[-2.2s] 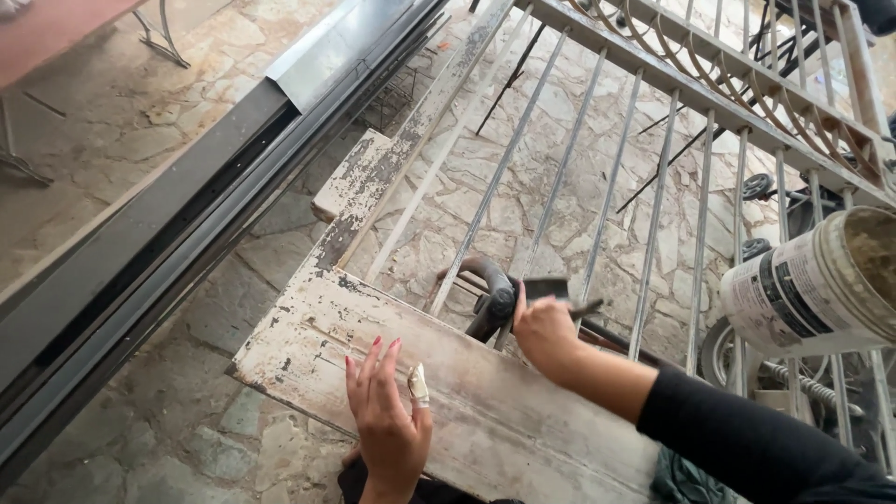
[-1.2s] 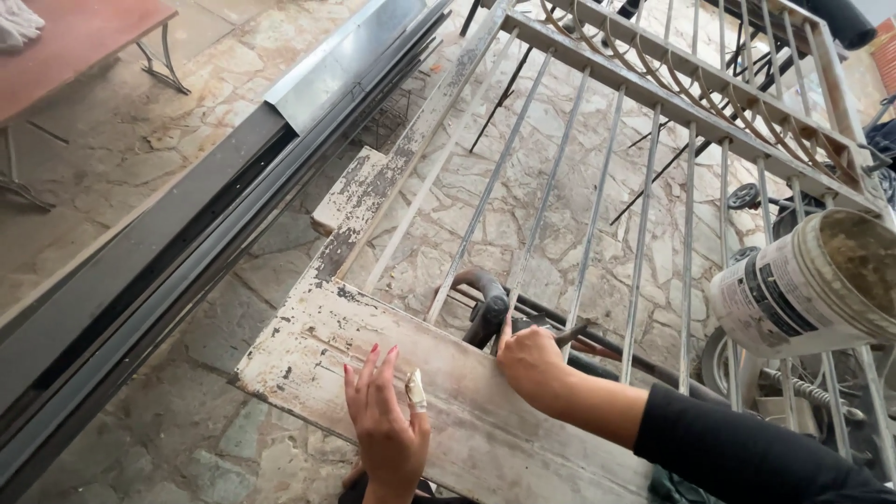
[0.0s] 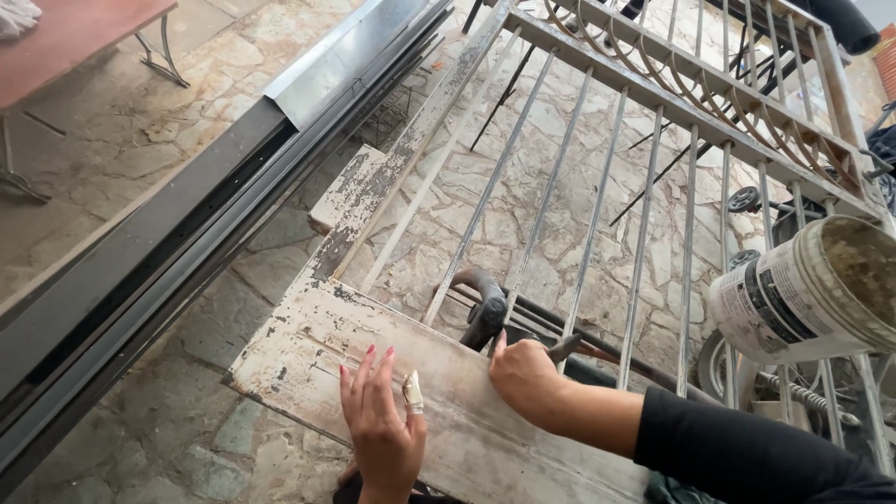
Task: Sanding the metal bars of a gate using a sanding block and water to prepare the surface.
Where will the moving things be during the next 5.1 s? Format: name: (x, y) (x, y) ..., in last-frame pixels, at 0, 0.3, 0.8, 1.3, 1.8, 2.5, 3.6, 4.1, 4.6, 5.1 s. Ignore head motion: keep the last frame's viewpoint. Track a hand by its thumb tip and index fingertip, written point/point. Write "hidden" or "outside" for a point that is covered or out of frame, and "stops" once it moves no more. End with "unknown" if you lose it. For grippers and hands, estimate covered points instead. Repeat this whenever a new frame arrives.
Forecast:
black sandpaper sheet: (518, 337) (514, 338) (500, 353) (502, 348) (506, 351) (505, 346) (499, 346) stops
left hand: (401, 401)/(391, 357) (401, 402)/(392, 358) (404, 390)/(396, 355) (408, 379)/(394, 352) stops
right hand: (519, 364)/(496, 340) (513, 365)/(491, 340) (517, 358)/(509, 363) (521, 354)/(498, 350) (522, 358)/(488, 347) (522, 352)/(486, 342) (522, 348)/(482, 347) stops

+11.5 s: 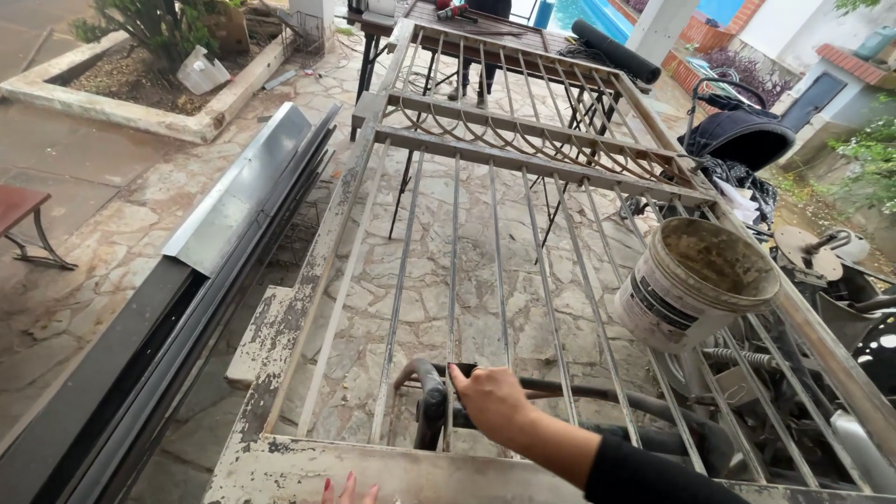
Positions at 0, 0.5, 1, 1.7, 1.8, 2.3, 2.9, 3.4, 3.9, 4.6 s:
black sandpaper sheet: (463, 372) (456, 379) (462, 370) (460, 412) (458, 409) (455, 421) (456, 418) (455, 403) (457, 390) (457, 386)
right hand: (483, 383)/(451, 364) (479, 391)/(439, 369) (491, 386)/(449, 359) (465, 430)/(442, 412) (466, 429)/(443, 410) (467, 440)/(437, 430) (472, 427)/(439, 431) (482, 397)/(438, 415) (487, 388)/(444, 401) (485, 387)/(443, 396)

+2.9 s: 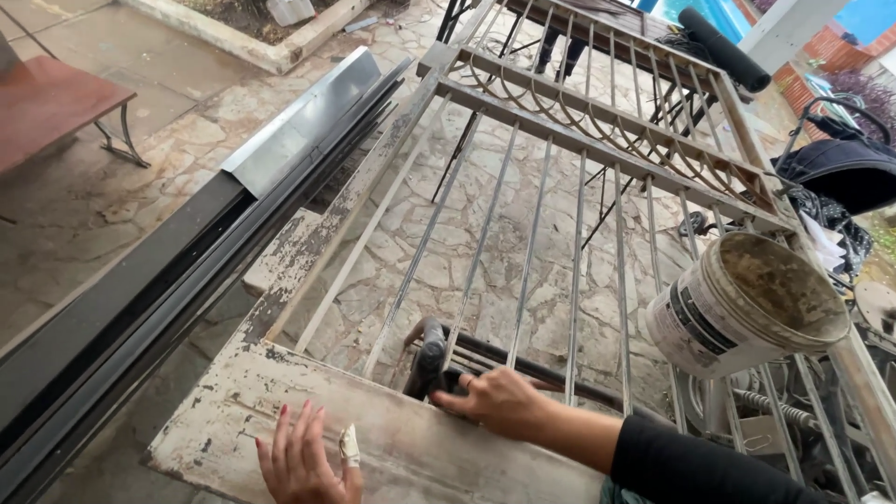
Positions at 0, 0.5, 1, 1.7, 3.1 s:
black sandpaper sheet: (452, 382) (455, 368) (459, 356) (461, 352) (483, 407)
left hand: (345, 446)/(321, 412) (338, 444)/(318, 415) (338, 447)/(313, 414) (338, 444)/(307, 412) (474, 433)/(471, 409)
right hand: (466, 394)/(432, 390) (483, 368)/(435, 374) (490, 361)/(444, 362) (488, 360)/(444, 357) (570, 404)/(584, 350)

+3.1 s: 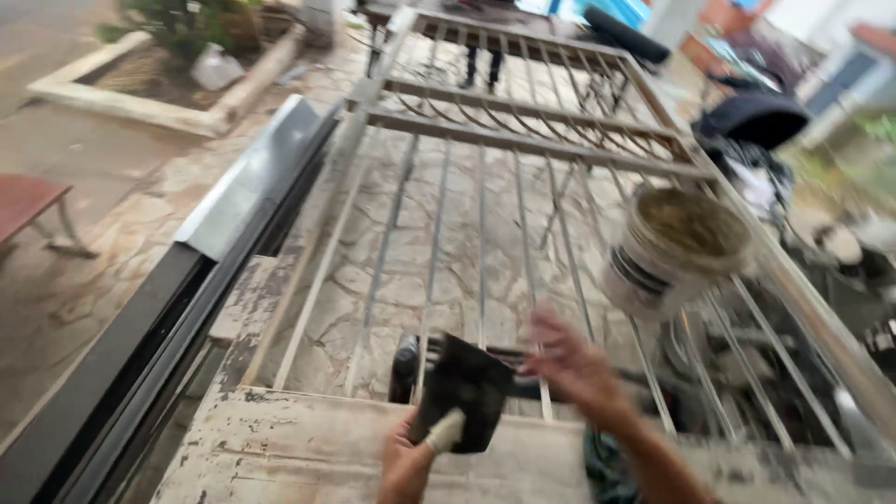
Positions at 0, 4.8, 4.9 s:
black sandpaper sheet: (463, 393) hidden (286, 440)
dark green rag: (610, 469) (455, 438) (464, 445)
right hand: (532, 366)/(536, 317) (425, 390)/(442, 393) (442, 386)/(464, 387)

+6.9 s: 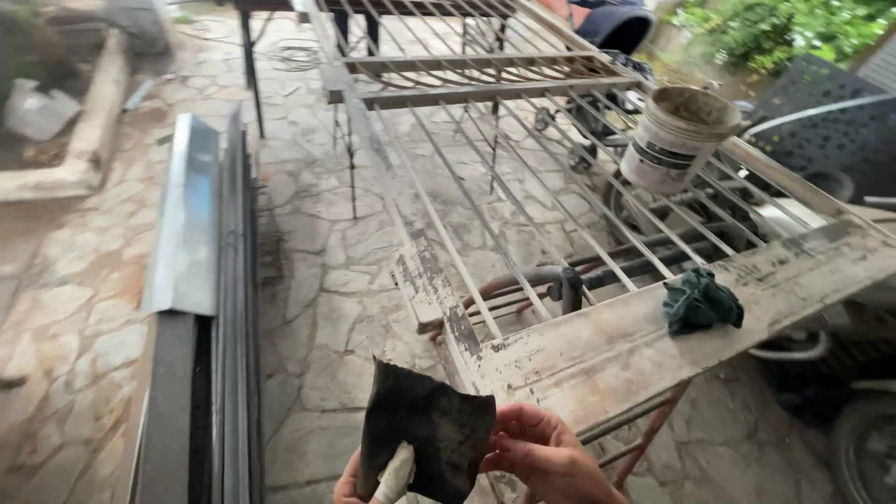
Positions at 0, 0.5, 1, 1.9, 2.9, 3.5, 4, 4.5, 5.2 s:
black sandpaper sheet: (427, 431) (428, 289) (423, 223) (446, 198) (522, 195) (531, 189) (540, 237) (590, 276) (638, 318)
left hand: (410, 453)/(382, 439) (412, 301)/(404, 292) (411, 230)/(408, 223) (434, 201)/(437, 207) (480, 207)/(468, 217) (519, 189)/(530, 183) (544, 237)/(536, 238) (567, 290)/(589, 279) (615, 342)/(637, 315)
right hand: (499, 441)/(485, 422) (455, 298)/(443, 288) (437, 223)/(439, 228) (460, 187)/(452, 197) (535, 179)/(530, 203) (500, 159)/(511, 162) (445, 187)/(443, 210) (492, 326)/(476, 334) (545, 370)/(526, 377)

